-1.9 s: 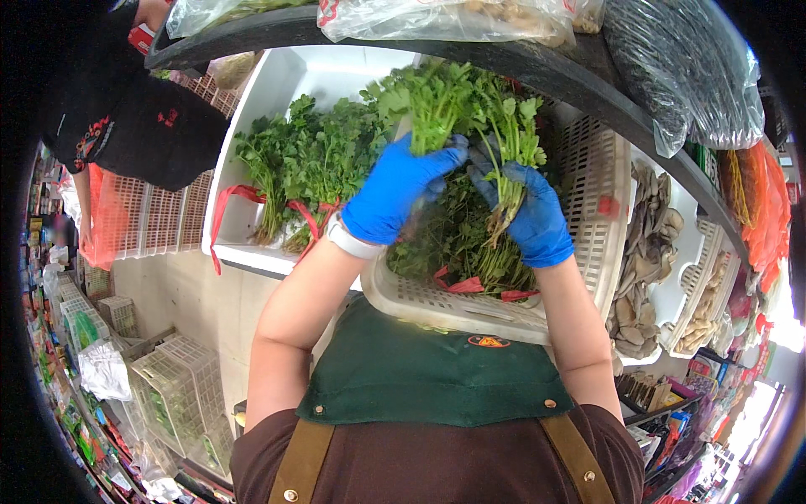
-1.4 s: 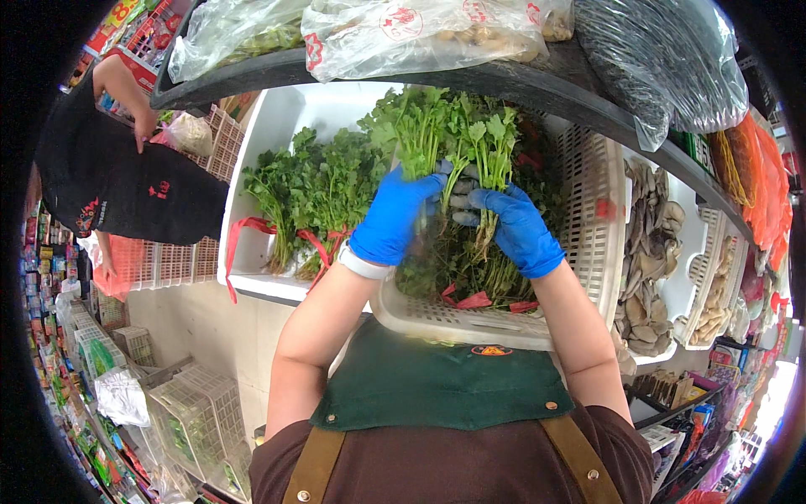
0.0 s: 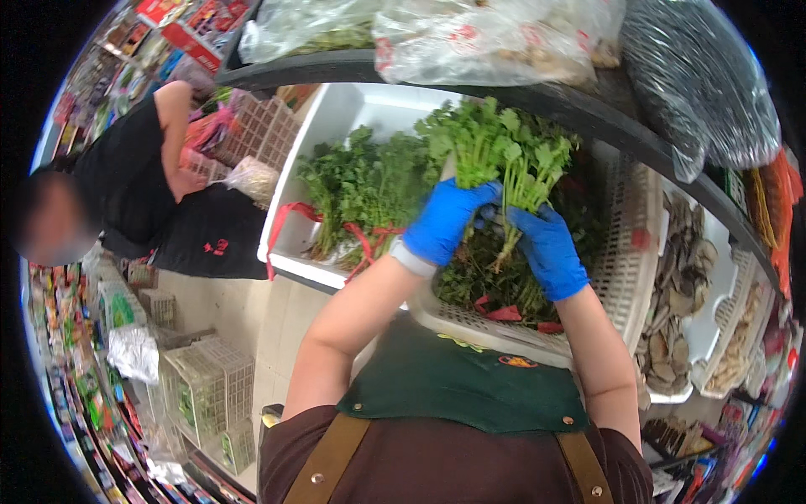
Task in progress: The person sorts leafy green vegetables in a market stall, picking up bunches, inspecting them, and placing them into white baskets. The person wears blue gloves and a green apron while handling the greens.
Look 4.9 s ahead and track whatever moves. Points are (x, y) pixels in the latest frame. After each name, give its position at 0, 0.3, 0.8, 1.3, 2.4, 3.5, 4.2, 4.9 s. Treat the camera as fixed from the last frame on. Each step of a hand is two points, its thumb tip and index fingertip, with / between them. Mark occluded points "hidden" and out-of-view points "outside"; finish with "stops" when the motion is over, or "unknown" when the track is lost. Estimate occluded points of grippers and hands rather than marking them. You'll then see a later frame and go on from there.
large cilantro bunch: (476, 151) (476, 150) (463, 146) (464, 150) (477, 161) (492, 164) (480, 156) (463, 152)
small cilantro bunch: (526, 186) (529, 186) (538, 186) (556, 179) (554, 179) (550, 176) (554, 181) (543, 181)
left hand: (496, 184)/(499, 184) (500, 185)/(501, 180) (485, 176)/(488, 177) (478, 187)/(483, 183) (493, 202)/(500, 190) (502, 202)/(506, 189) (493, 185)/(499, 175) (487, 189)/(493, 177)
right hand: (517, 211)/(510, 197) (507, 216)/(506, 202) (524, 206)/(518, 194) (539, 194)/(532, 185) (549, 186)/(525, 179) (521, 201)/(519, 199) (530, 203)/(521, 200) (539, 204)/(522, 180)

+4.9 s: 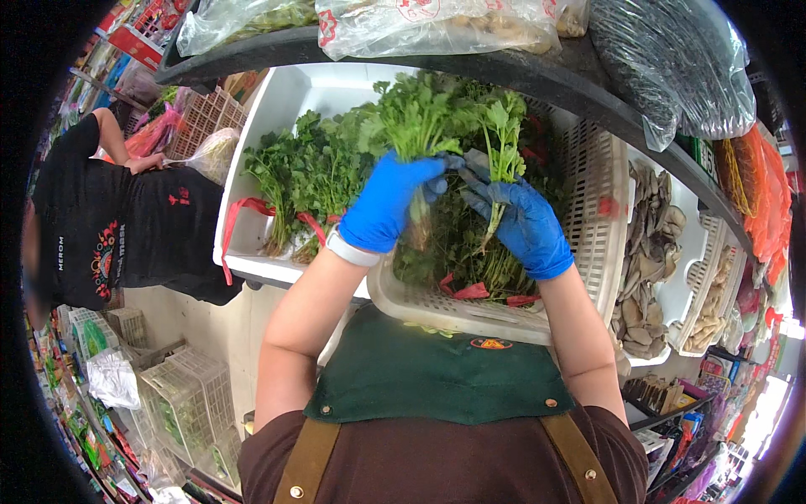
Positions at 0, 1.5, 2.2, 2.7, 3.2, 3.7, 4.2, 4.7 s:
large cilantro bunch: (414, 126) (407, 125) (422, 141) (410, 151) (429, 169) (229, 160) (284, 178) (293, 182)
small cilantro bunch: (502, 151) (431, 142) hidden hidden hidden hidden hidden hidden
leafy cilantro sprig with root: hidden hidden hidden hidden hidden (543, 208) (559, 186) (477, 155)
left hand: (443, 163)/(448, 150) (421, 156)/(431, 147) (401, 162)/(435, 154) (426, 194)/(434, 174) (444, 216)/(452, 201) (253, 205)/(256, 189) (289, 229)/(286, 216) (498, 207)/(506, 190)
right hand: (500, 175)/(479, 151) (490, 211)/(484, 215) (429, 238)/(434, 217) (583, 211)/(586, 194) (521, 243)/(532, 226) (551, 235)/(556, 221) (555, 230)/(546, 210) (499, 208)/(494, 192)

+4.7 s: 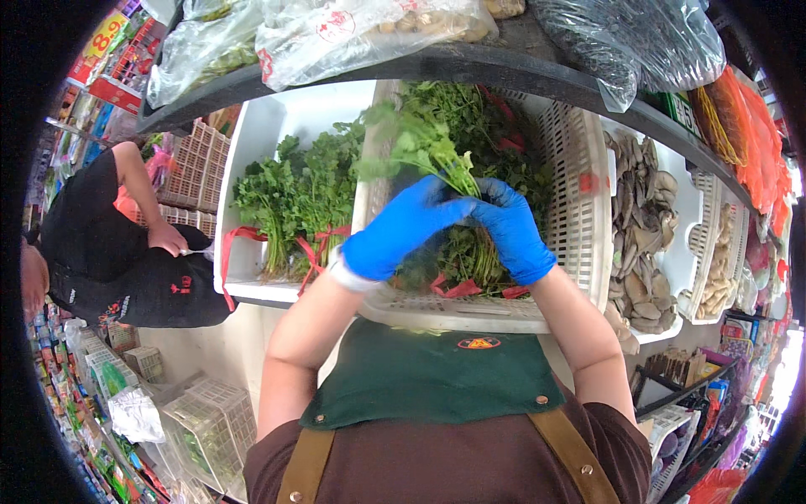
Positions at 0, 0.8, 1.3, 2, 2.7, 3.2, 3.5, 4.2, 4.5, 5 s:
leafy cilantro sprig with root: (437, 154) (403, 148) (418, 158) (407, 159) (392, 160) (394, 166) (403, 180) (407, 179) (409, 180) (417, 179)
left hand: (461, 200)/(470, 183) (420, 165)/(428, 148) (437, 193)/(444, 153) (432, 188)/(443, 170) (410, 182)/(415, 154) (414, 201)/(430, 176) (411, 199)/(423, 199) (423, 207)/(439, 205) (423, 208)/(439, 205) (433, 208)/(442, 208)
right hand: (468, 202)/(462, 187) (486, 205)/(481, 196) (451, 219)/(455, 209) (466, 206)/(461, 206) (471, 216)/(467, 214) (550, 198)/(552, 192) (538, 248)/(541, 247) (522, 259)/(527, 261) stops

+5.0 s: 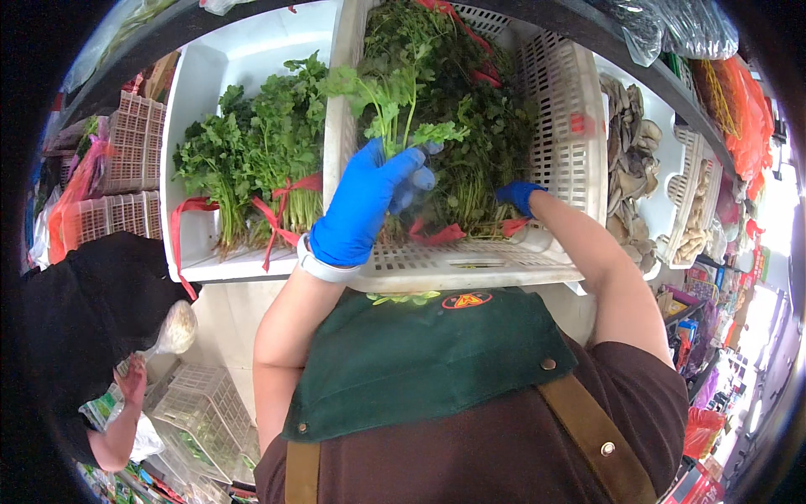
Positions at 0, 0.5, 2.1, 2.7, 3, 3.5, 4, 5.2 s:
leafy cilantro sprig with root: (394, 118) (395, 125) (490, 115) (504, 161) (510, 156) (464, 191) (354, 106) (160, 146)
long-stemmed cilantro bunch with roots: hidden (516, 163) (579, 166) (639, 162) (689, 146) (547, 133) (472, 112) (471, 107)
left hand: (418, 152)/(427, 150) (415, 158)/(426, 156) (497, 166)/(504, 170) (491, 178)/(493, 176) (483, 188)/(485, 185) (426, 192)/(435, 192) (406, 146)/(413, 135) (178, 185)/(201, 178)
right hand: (496, 194)/(499, 194) (514, 152)/(498, 152) (593, 174)/(581, 170) (663, 203)/(655, 207) (697, 232)/(690, 237) (563, 153)/(532, 127) (475, 148)/(440, 124) (476, 138)/(451, 105)

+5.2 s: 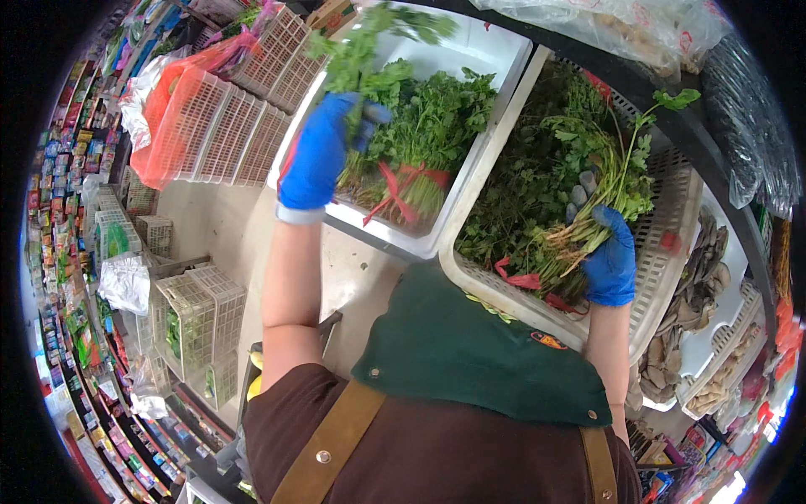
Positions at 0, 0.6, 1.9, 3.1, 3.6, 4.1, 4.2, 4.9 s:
long-stemmed cilantro bunch with roots: (607, 186) (600, 183) (607, 187) (609, 187) (616, 196) (611, 184) (613, 186) (639, 200)
left hand: (357, 100)/(378, 109) (401, 132)/(403, 119) (532, 176)/(534, 148) (556, 201)/(555, 187) (557, 187)/(558, 178) (550, 184)/(553, 181) (552, 179)/(556, 176) (541, 189)/(547, 181)
right hand: (601, 212)/(592, 178) (584, 204)/(578, 172) (587, 209)/(582, 183) (586, 203)/(576, 191) (598, 211)/(590, 203) (582, 196)/(581, 182) (584, 197)/(583, 184) (606, 219)/(603, 199)

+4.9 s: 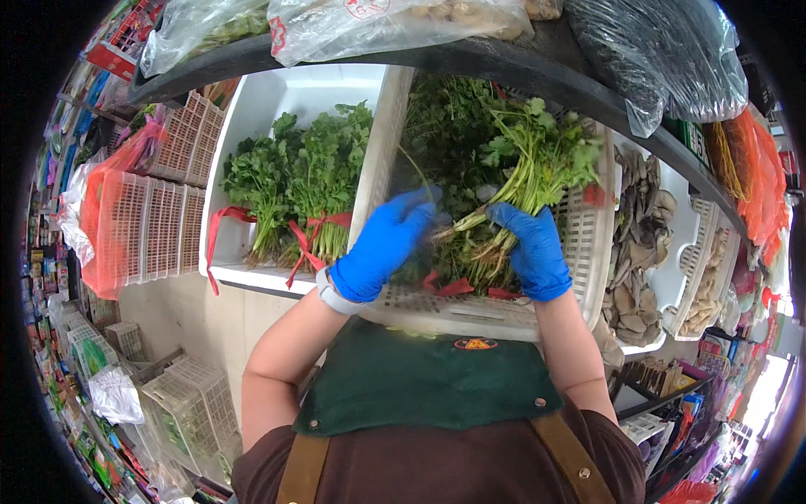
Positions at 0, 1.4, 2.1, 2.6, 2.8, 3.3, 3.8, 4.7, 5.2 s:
long-stemmed cilantro bunch with roots: (529, 176) (511, 173) (549, 168) (573, 181) (591, 190) (578, 206) (573, 207) (520, 182) (501, 181)
thin long-stemmed cilantro sprig: hidden (481, 183) (463, 162) (462, 164) (453, 169) (428, 170) (421, 182) (434, 174) (439, 180)
left hand: (424, 205)/(432, 193) (423, 207)/(426, 173) (453, 228)/(444, 206) (439, 236)/(431, 213) (427, 242)/(424, 223) (415, 253)/(429, 232) (411, 255)/(423, 212) (429, 228)/(427, 209) (429, 226)/(434, 206)
right hand: (497, 210)/(490, 190) (494, 203)/(487, 190) (534, 183)/(526, 170) (589, 181)/(582, 167) (609, 185)/(603, 163) (592, 195)/(584, 174) (578, 208)/(563, 186) (505, 205)/(496, 190) (499, 195)/(480, 187)

